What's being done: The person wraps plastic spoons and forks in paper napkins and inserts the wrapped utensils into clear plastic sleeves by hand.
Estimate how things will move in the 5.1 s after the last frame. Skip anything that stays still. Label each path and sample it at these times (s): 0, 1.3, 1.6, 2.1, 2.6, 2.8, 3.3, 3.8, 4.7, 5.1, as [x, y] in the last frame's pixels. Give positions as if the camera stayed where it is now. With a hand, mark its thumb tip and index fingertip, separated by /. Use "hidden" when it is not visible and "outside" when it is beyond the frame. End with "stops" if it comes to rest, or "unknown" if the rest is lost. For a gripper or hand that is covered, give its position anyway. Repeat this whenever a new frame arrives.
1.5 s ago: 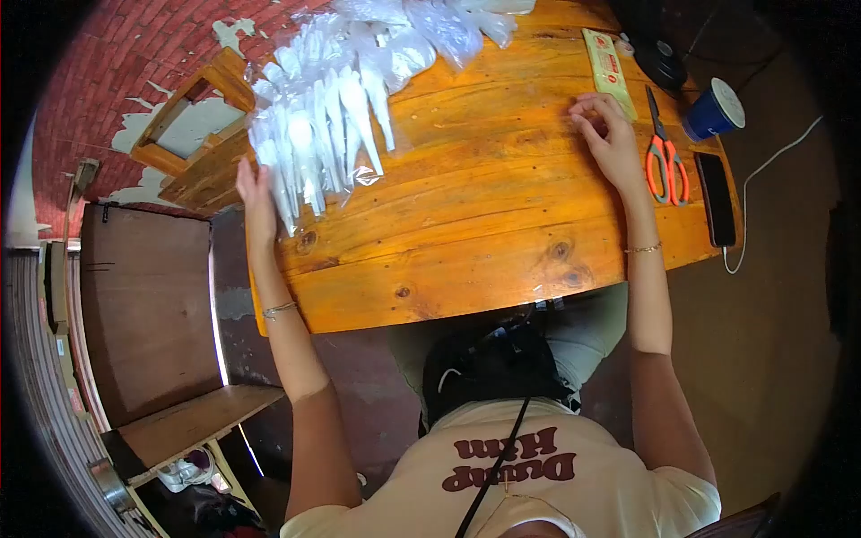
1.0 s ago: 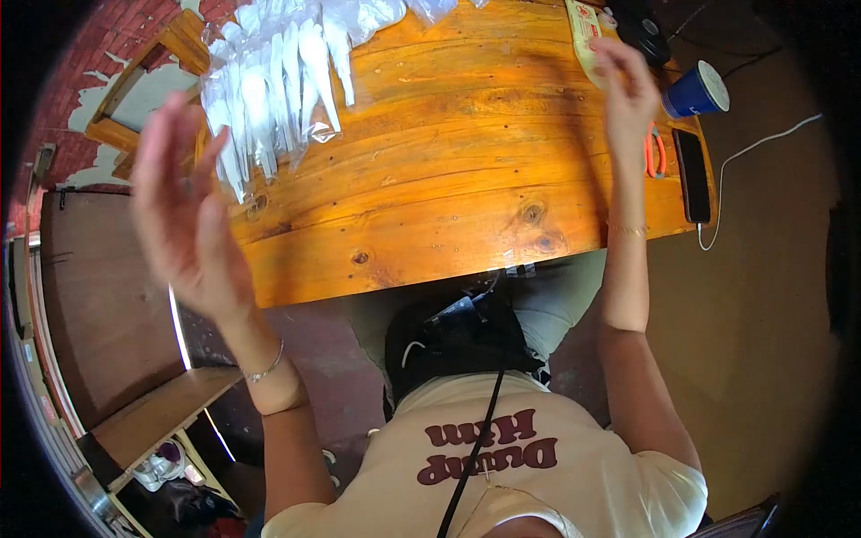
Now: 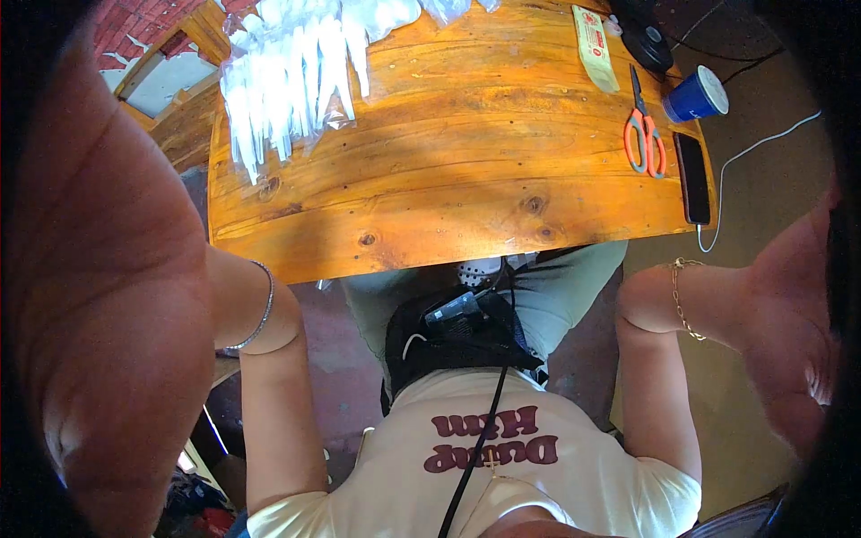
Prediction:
right hand: [813, 334]/[823, 194] [668, 369]/[630, 288] [522, 285]/[517, 276] [519, 289]/[515, 270] [496, 289]/[492, 280] [496, 288]/[494, 282] [493, 289]/[493, 283] [502, 283]/[502, 260] outside outside

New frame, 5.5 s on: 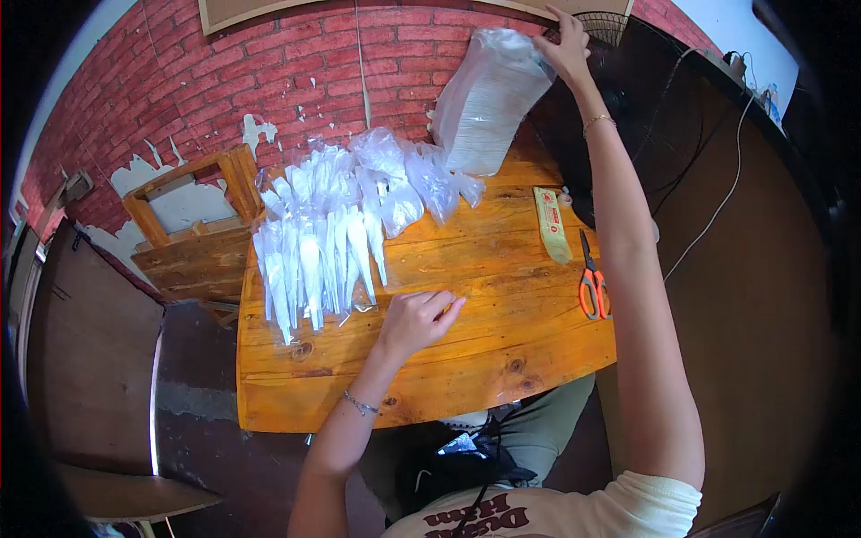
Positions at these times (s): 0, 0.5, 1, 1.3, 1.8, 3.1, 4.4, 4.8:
white paper napkin: hidden [430, 169] [449, 299] [453, 308] [453, 317] [509, 278] [493, 278] [502, 290]
white plastic spoon: hidden hidden hidden hidden hidden [584, 258] [565, 238] [558, 239]
left hand: [461, 300]/[450, 306] [439, 278]/[405, 237] [451, 290]/[450, 290] [453, 292]/[452, 289] [451, 297]/[451, 293] [507, 277]/[508, 267] [479, 277]/[473, 249] [490, 285]/[500, 273]
right hand: [547, 31]/[552, 17] [441, 176]/[432, 173] [389, 190]/[390, 183] [393, 196]/[396, 180] [390, 194]/[394, 185] [553, 282]/[552, 282] [525, 271]/[545, 274] [524, 274]/[542, 274]

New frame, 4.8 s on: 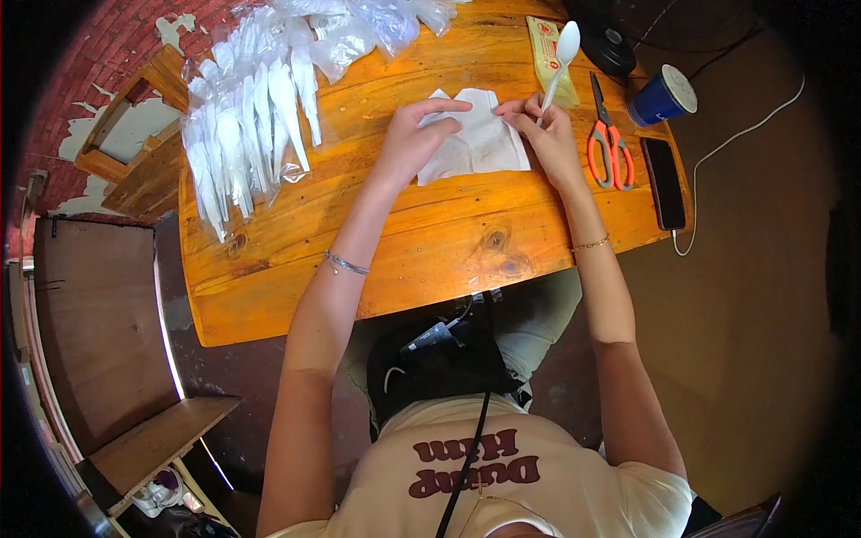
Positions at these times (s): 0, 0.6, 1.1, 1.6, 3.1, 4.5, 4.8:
white paper napkin: [475, 137] [467, 139] [451, 147] [463, 139] [460, 158] [450, 156] [448, 153]
white plastic spoon: [558, 73] [552, 70] [543, 75] [566, 74] [546, 72] [473, 132] [468, 133]
left hand: [456, 131]/[470, 114] [461, 132]/[457, 105] [453, 119]/[436, 95] [459, 113]/[465, 108] [461, 110]/[463, 111] [460, 117]/[471, 92] [453, 120]/[464, 99]
right hand: [508, 117]/[534, 119] [503, 114]/[522, 121] [490, 118]/[511, 118] [489, 123]/[525, 121] [510, 99]/[510, 123] [489, 145]/[495, 134] [489, 138]/[493, 146]

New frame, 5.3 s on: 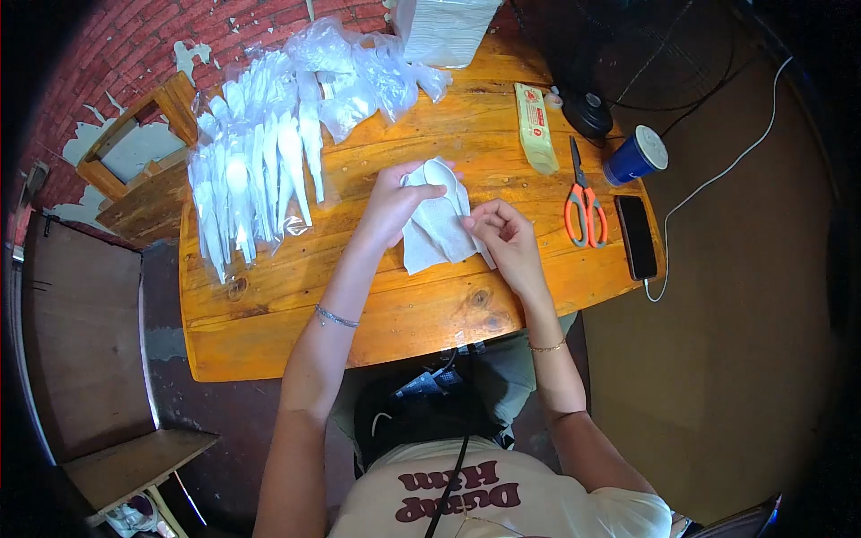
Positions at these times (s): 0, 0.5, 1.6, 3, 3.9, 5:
white paper napkin: [437, 222] [441, 197] [440, 196] [450, 181] [439, 193] [444, 191]
white plastic spoon: [459, 210] [467, 185] [482, 188] [482, 184] [479, 192] hidden
left hand: [444, 191]/[451, 166] [393, 139]/[438, 129] [350, 150]/[444, 135] [439, 166]/[450, 153] [437, 159]/[433, 151] [446, 169]/[444, 157]
right hand: [469, 221]/[470, 218] [481, 210]/[470, 207] [493, 207]/[476, 208] [502, 217]/[498, 184] [513, 199]/[501, 203] [481, 200]/[474, 201]

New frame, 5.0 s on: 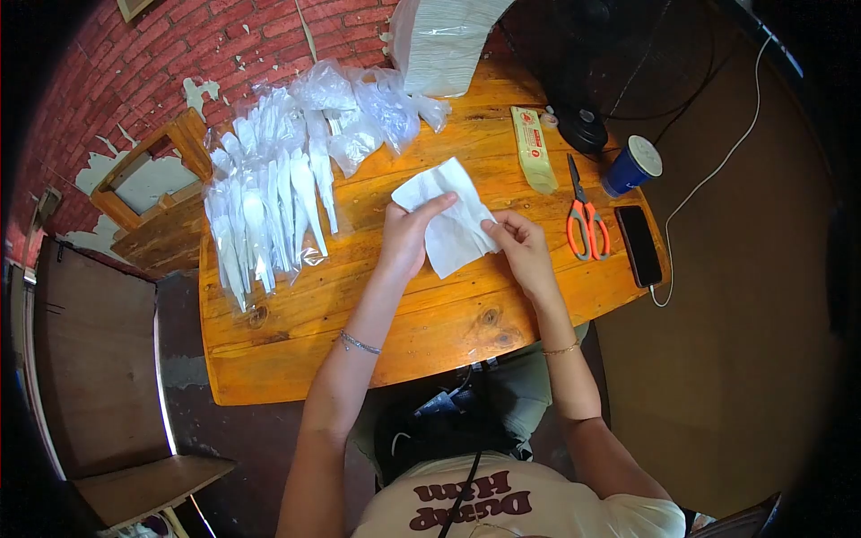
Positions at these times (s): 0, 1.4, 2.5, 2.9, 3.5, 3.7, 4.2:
white paper napkin: [449, 218] [447, 214] [448, 209] [441, 210] [420, 206] [424, 211] [424, 218]
left hand: [450, 197]/[448, 186] [447, 194]/[439, 180] [441, 188]/[441, 175] [437, 185]/[431, 174] [414, 179]/[409, 169] [426, 188]/[420, 176] [427, 187]/[419, 174]
right hand: [485, 224]/[479, 225] [481, 230]/[480, 223] [490, 226]/[484, 215] [478, 224]/[474, 212] [443, 108]/[442, 101] [399, 95]/[399, 90] [377, 97]/[378, 88]

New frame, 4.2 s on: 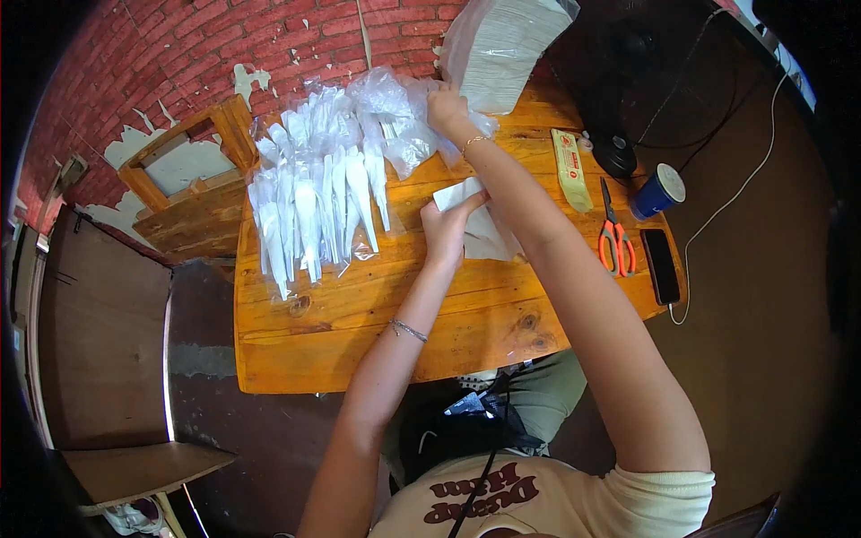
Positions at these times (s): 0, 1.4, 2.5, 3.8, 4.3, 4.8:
white paper napkin: [479, 223] [486, 214] [478, 207] [482, 211] [484, 219] [498, 209]
white plastic fork: hidden [556, 183] [502, 208] [509, 206] [508, 212] [530, 201]
left hand: [485, 194]/[477, 182] [482, 188]/[473, 180] [484, 190]/[479, 181] [489, 190]/[484, 182] [485, 194]/[480, 185] [489, 185]/[495, 179]
right hand: [431, 107]/[432, 98] [560, 179]/[547, 175] [506, 222]/[511, 198] [512, 227]/[515, 202] [512, 231]/[515, 211] [536, 225]/[533, 212]

